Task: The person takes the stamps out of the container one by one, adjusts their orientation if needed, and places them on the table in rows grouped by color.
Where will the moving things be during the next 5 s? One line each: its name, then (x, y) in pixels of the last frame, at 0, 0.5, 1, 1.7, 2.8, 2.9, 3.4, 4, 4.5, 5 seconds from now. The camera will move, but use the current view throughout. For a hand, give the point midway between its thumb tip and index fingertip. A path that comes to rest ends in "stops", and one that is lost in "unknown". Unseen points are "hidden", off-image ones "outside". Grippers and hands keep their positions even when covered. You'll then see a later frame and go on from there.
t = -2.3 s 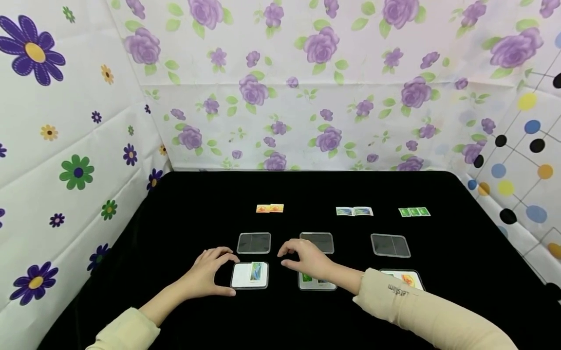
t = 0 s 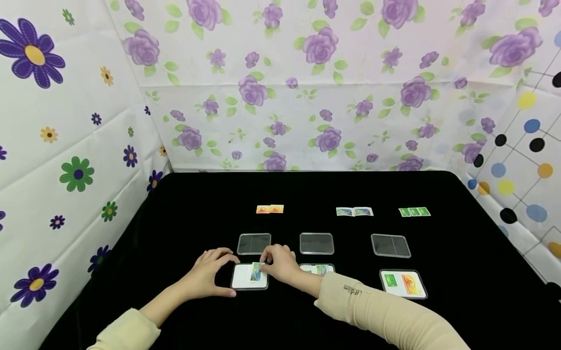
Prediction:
blue landscape stamp: (256, 272) (257, 272) (255, 271) (272, 263) (288, 245) (289, 245) (295, 240) (306, 239) (314, 230) (322, 217)
right hand: (258, 263) (260, 263) (259, 263) (268, 252) (284, 235) (286, 235) (295, 234) (305, 233) (312, 223) (320, 211)

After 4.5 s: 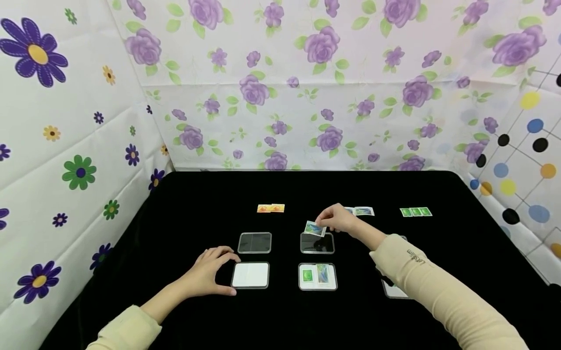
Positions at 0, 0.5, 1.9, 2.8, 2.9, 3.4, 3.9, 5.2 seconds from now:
blue landscape stamp: (315, 229) (322, 217) (327, 210) stops
left hand: (237, 274) (236, 274) (236, 274) (236, 274) (236, 274) (236, 274) (236, 274) (246, 267)
right hand: (313, 223) (320, 211) (322, 205) (324, 206) (325, 206) (325, 206) (324, 204) (335, 204)

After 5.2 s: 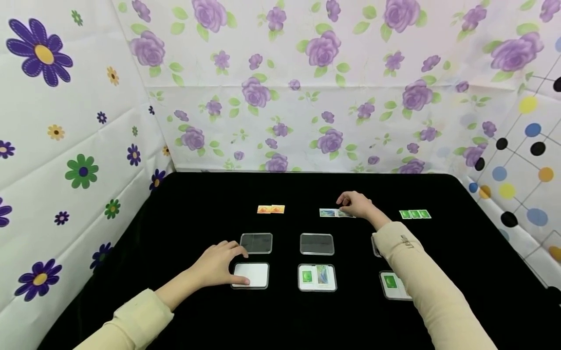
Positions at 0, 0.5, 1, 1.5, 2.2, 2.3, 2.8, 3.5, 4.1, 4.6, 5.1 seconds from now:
left hand: (246, 267) (261, 265) (285, 270) (303, 268) (303, 271) (303, 271) stops
right hand: (335, 206) (336, 206) (338, 211) (338, 216) (329, 239) (327, 241) (310, 260) (306, 273) stops

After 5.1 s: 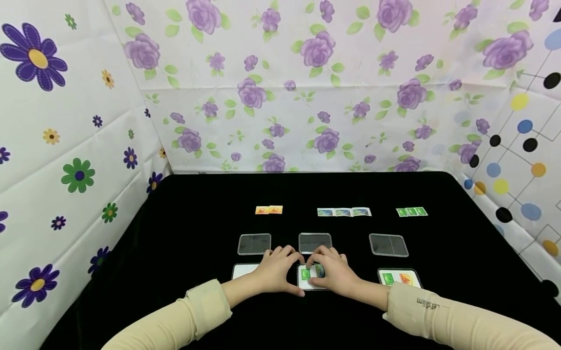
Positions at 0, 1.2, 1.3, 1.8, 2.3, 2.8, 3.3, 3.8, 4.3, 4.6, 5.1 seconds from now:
small green stamp: (306, 274) (307, 275) (307, 274) (311, 272) (317, 268) (324, 263) (332, 257) (340, 249) (346, 242) (351, 235) (360, 224)
right hand: (304, 272) (305, 273) (306, 273) (309, 271) (315, 267) (322, 262) (330, 256) (338, 248) (344, 241) (350, 235) (359, 224)

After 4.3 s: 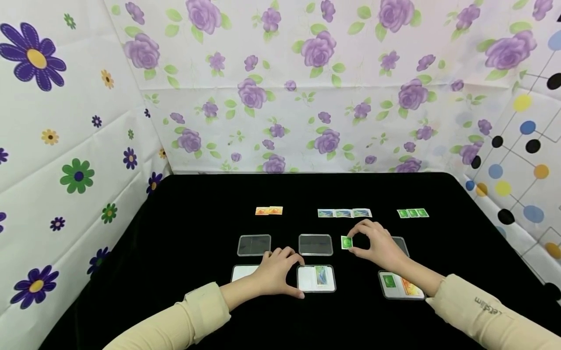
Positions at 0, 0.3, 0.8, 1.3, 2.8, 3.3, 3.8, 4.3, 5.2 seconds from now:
small green stamp: (346, 243) (352, 237) (361, 225) (372, 218) (392, 213) stops
right hand: (344, 242) (350, 236) (359, 225) (370, 218) (388, 213) stops

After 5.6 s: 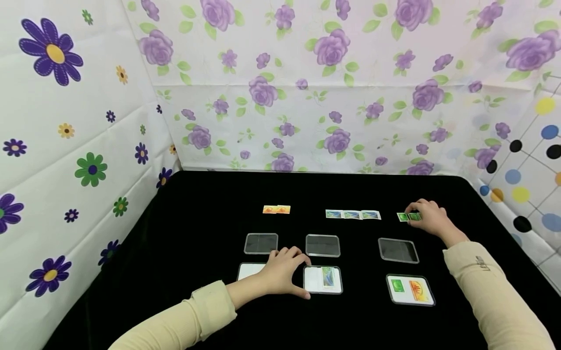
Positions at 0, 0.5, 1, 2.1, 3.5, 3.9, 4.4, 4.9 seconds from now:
right hand: (400, 217) (401, 218) (400, 220) (387, 227) (351, 257) (336, 265) (329, 270) (325, 272)

